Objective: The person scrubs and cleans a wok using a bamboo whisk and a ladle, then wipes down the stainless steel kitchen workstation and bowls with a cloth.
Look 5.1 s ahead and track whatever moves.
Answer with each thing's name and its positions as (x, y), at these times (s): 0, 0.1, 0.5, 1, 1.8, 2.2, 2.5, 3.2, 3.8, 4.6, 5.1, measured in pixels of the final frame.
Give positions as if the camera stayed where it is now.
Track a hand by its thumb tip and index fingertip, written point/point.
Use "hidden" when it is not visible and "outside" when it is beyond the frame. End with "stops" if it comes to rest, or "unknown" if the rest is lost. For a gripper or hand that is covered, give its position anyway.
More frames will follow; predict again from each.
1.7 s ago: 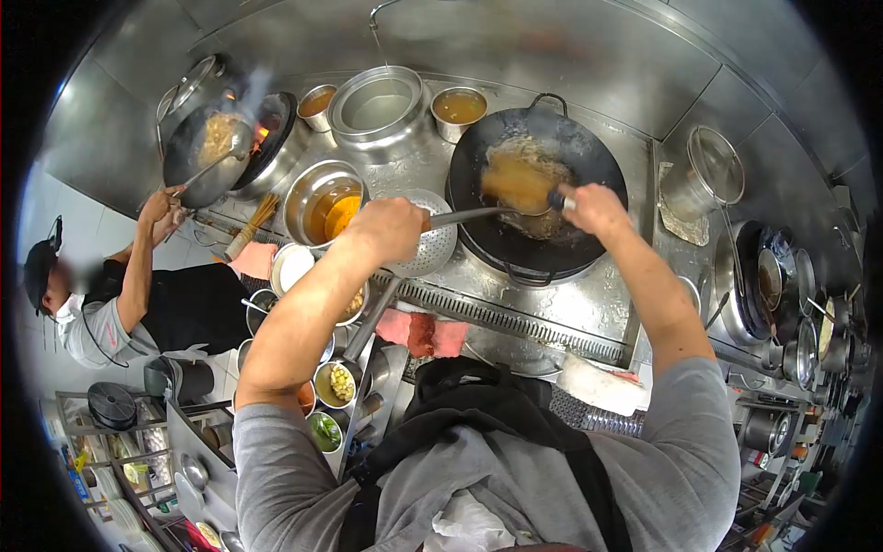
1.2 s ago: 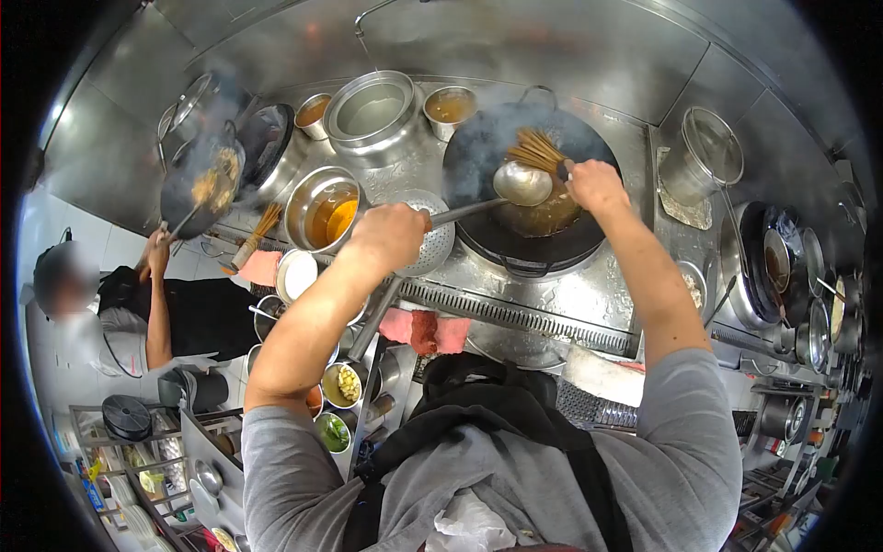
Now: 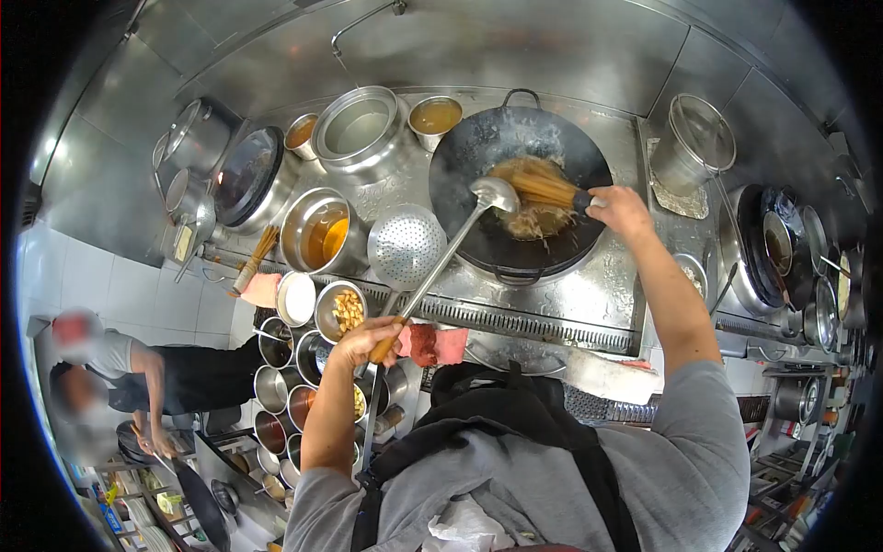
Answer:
long steel ladle with wooden grip: (448, 254) (449, 253) (454, 246) (456, 246) (464, 264) (457, 247) (469, 244) (506, 260) (611, 231) (619, 296) (619, 296)
bamboo wok whisk: (556, 193) (560, 170) (561, 171) (567, 193) (563, 196) (594, 173) (589, 204) (581, 203) (693, 301) (556, 163) (534, 152)
left hand: (400, 325)/(407, 327) (406, 329)/(405, 329) (421, 338)/(410, 338) (425, 340)/(414, 339) (426, 346)/(437, 342) (430, 326)/(428, 311) (444, 349)/(455, 334) (501, 322)/(502, 325) (594, 294)/(585, 280) (488, 338)/(484, 321) (423, 338)/(402, 328)
right hand: (591, 214)/(591, 193) (596, 210)/(599, 188) (599, 218)/(604, 196) (598, 223)/(603, 203) (599, 219)/(600, 197) (626, 217)/(627, 186) (620, 227)/(624, 201) (609, 246)/(611, 223) (694, 346)/(697, 331) (584, 170)/(582, 161) (558, 163)/(560, 154)

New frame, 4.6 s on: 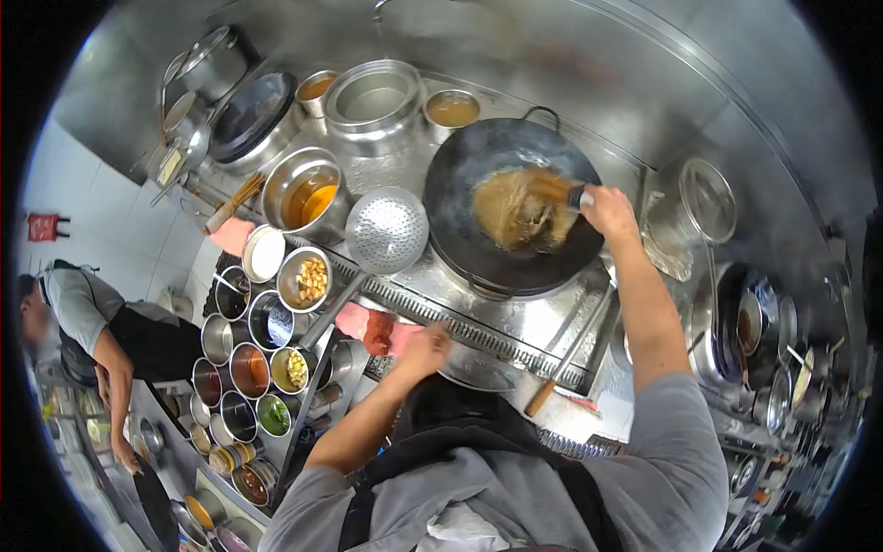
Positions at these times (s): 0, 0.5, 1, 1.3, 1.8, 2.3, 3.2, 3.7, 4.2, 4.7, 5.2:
black wok: (513, 206) (513, 206) (513, 206) (513, 206) (513, 206) (515, 203) (491, 206) (521, 226) (508, 220) (519, 201) (518, 203)
bamboo wok whisk: (561, 190) (554, 180) (560, 178) (536, 216) (492, 213) (619, 239) (515, 323) (510, 317) (621, 335) (581, 376) (577, 376)
dark red cloth: (378, 331) (378, 320) (380, 324) (369, 331) (399, 333) (481, 291) (400, 246) (441, 322) (436, 288) (473, 281) (453, 288)
left hand: (447, 344)/(446, 326) (381, 326)/(362, 311) (383, 333)/(372, 317) (370, 338)/(360, 323) (410, 332)/(411, 322) (494, 275)/(498, 277) (392, 250)/(395, 240) (427, 323)/(423, 300) (433, 289)/(435, 275) (471, 275)/(474, 262) (449, 265)/(452, 271)
right hand: (587, 205)/(587, 196) (564, 191)/(568, 183) (571, 194)/(578, 189) (561, 231)/(561, 214) (522, 240)/(525, 218) (656, 291)/(661, 276) (559, 385)/(563, 358) (556, 372)/(557, 343) (619, 393)/(637, 379) (564, 431)/(585, 410) (543, 385)/(553, 388)

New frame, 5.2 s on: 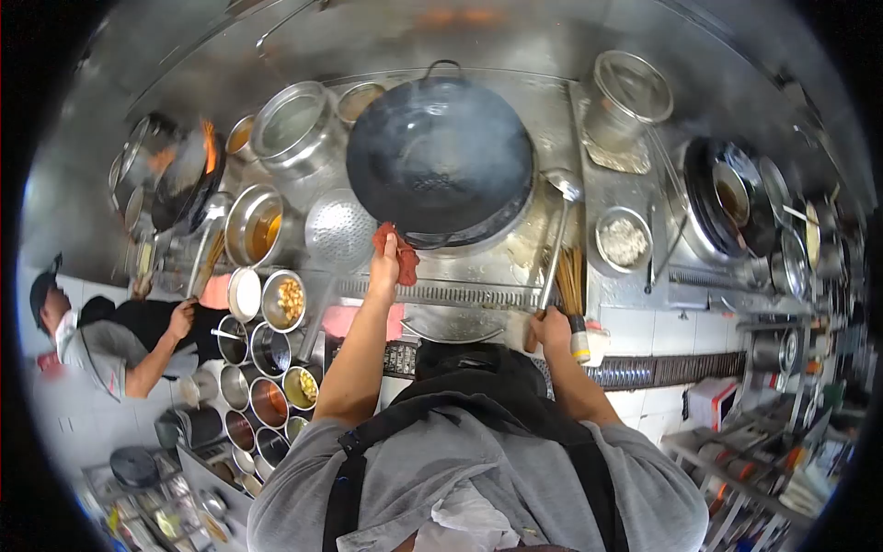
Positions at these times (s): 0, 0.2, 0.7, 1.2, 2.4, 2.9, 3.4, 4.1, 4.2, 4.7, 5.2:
long steel ladle with wooden grip: (556, 251) (572, 248) (382, 102) (288, 145) (518, 152) (486, 181) (355, 187) (278, 130) (281, 129) (323, 42) (390, 195)
dark red cloth: (397, 253) (354, 287) (356, 309) (351, 309) (359, 323) stops
left hand: (391, 236)/(400, 241) (371, 292)/(358, 290) (365, 318)/(351, 310) (361, 321)/(347, 308) (439, 253)/(438, 251) (444, 298)/(438, 283) (348, 268)/(341, 252) (275, 135)/(267, 141) (276, 125)/(272, 129) (319, 85)/(318, 86) (376, 278)/(370, 255)
right hand: (531, 317)/(544, 318) (563, 314)/(565, 316) (405, 156)/(405, 147) (279, 149)/(282, 152) (558, 219)/(557, 196) (508, 254)/(508, 232) (482, 272)/(481, 253) (568, 345)/(574, 334) (568, 350)/(574, 340) (589, 337)/(591, 324) (569, 338)/(586, 312)

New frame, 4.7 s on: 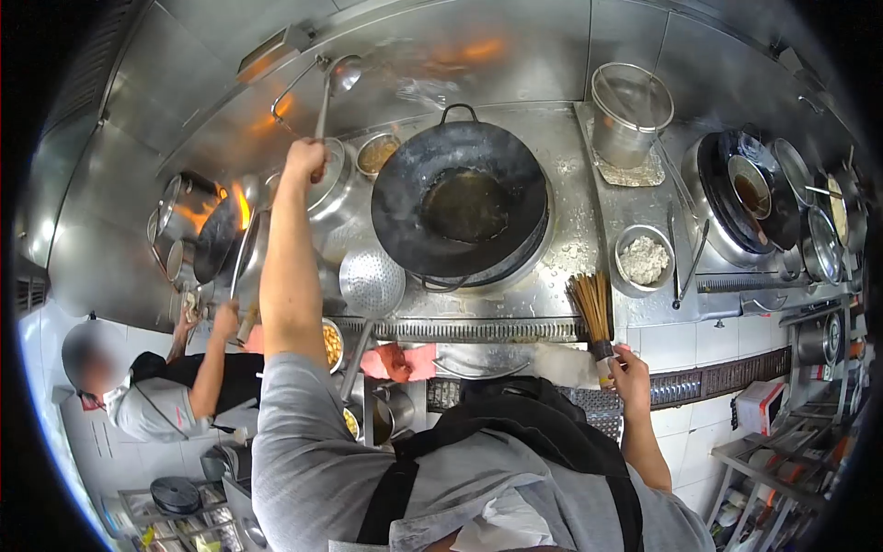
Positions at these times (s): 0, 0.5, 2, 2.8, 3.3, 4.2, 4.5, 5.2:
long steel ladle with wooden grip: (324, 110) (405, 247) (416, 273) (560, 242) (576, 292) stops
bamboo wok whisk: (596, 324) (595, 320) (550, 159) (612, 313) (561, 247) (485, 162) (497, 216) (459, 184)
left hand: (327, 152)/(326, 153) (398, 325)/(393, 303) (389, 370)/(390, 364) (543, 307)/(535, 291) (536, 347)/(539, 327) (394, 358)/(379, 352) stops
right hand: (610, 362)/(614, 349) (596, 365)/(611, 337) (595, 210)/(594, 179) (647, 371)/(653, 353) (600, 316)/(607, 283) (463, 160)/(462, 147) (472, 198)/(467, 186) (447, 205)/(449, 189)

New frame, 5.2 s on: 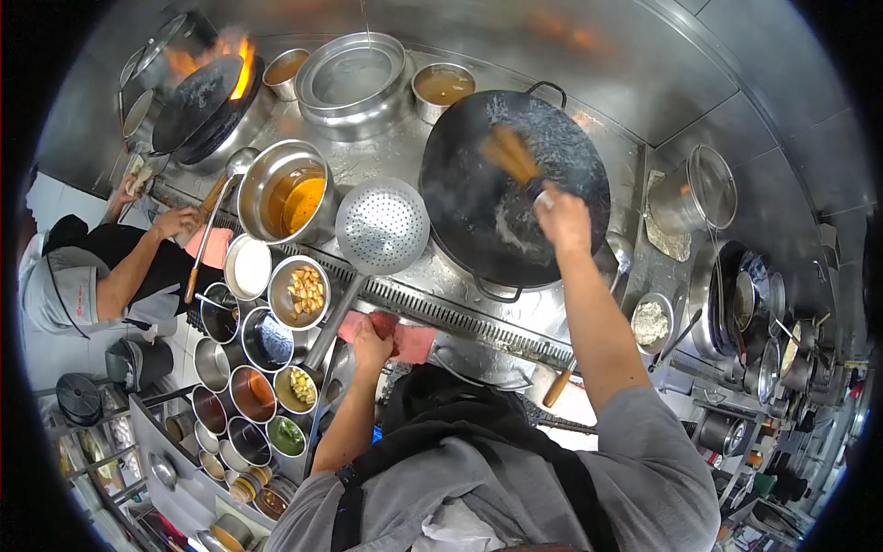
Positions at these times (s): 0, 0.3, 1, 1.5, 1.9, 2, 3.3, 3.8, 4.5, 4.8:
black wok: (515, 189) (515, 189) (515, 189) (515, 187) (509, 191) (498, 208) (500, 218) (517, 190) (524, 188) (511, 194)
long steel ladle with wooden grip: (560, 382) (560, 382) (560, 382) (560, 382) (560, 382) (560, 382) (560, 382) (560, 382) (611, 322) (615, 326)
bamboo wok whisk: (521, 166) (566, 199) (517, 153) (659, 231) (615, 296) (613, 326) (653, 292) (611, 366) (590, 360) (590, 360)
dark red cloth: (384, 326) (383, 326) (380, 345) (473, 302) (489, 293) (466, 317) (426, 310) (470, 282) (466, 281) (397, 328)
left hand: (387, 337)/(369, 321) (387, 333)/(367, 317) (383, 339)/(390, 326) (482, 281)/(484, 286) (500, 294)/(499, 284) (479, 317)/(480, 303) (441, 332)/(438, 314) (483, 283)/(474, 273) (472, 276)/(466, 266) (399, 337)/(384, 326)
right hand: (542, 205)/(548, 186) (596, 227)/(597, 207) (530, 198)/(543, 179) (675, 282)/(683, 256) (637, 341)/(646, 315) (635, 370)/(643, 346) (654, 336)/(663, 319) (582, 412)/(602, 393) (569, 372)/(575, 369) (592, 376)/(590, 382)

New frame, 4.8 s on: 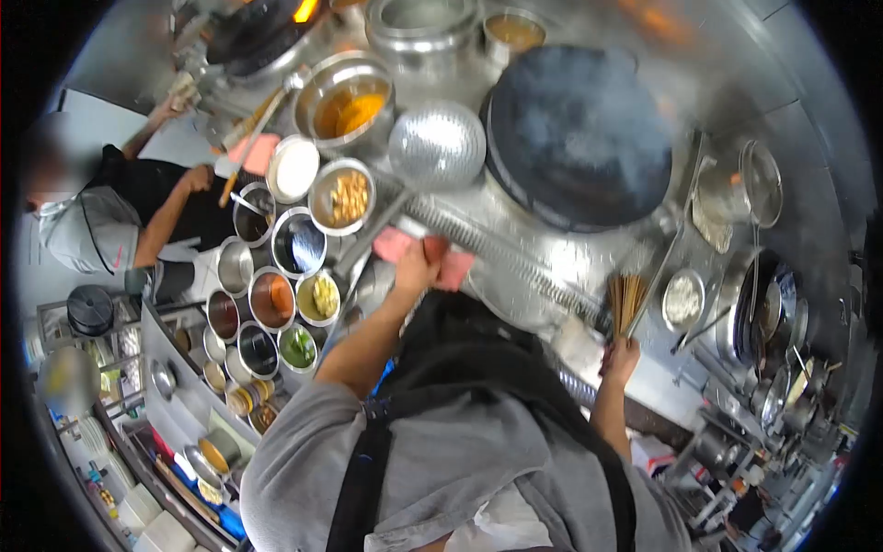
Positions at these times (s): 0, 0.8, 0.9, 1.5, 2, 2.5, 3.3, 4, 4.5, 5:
long steel ladle with wooden grip: (655, 283) (504, 18) (462, 12) (528, 31) (649, 168) (610, 202) (616, 212) (621, 219) stops
bamboo wok whisk: (625, 306) (625, 306) (625, 306) (625, 306) (625, 306) (625, 306) (625, 306) (625, 306) (625, 306) (595, 326)
left hand: (436, 258)/(423, 244) (434, 255)/(418, 232) (424, 257)/(401, 228) (410, 324)/(404, 315) (418, 412)/(414, 409) (404, 420)/(400, 411) (422, 499)/(413, 492) (428, 467)/(420, 462) (381, 312)/(367, 296) (380, 268)/(385, 257)
right hand: (622, 336)/(618, 341) (516, 66)/(520, 49) (468, 34)/(474, 29) (543, 46)/(534, 47) (668, 260)/(665, 261) (577, 319)/(579, 301) (537, 350)/(549, 334) (540, 353)/(543, 338) (630, 368)/(642, 357) (596, 381)/(599, 367)

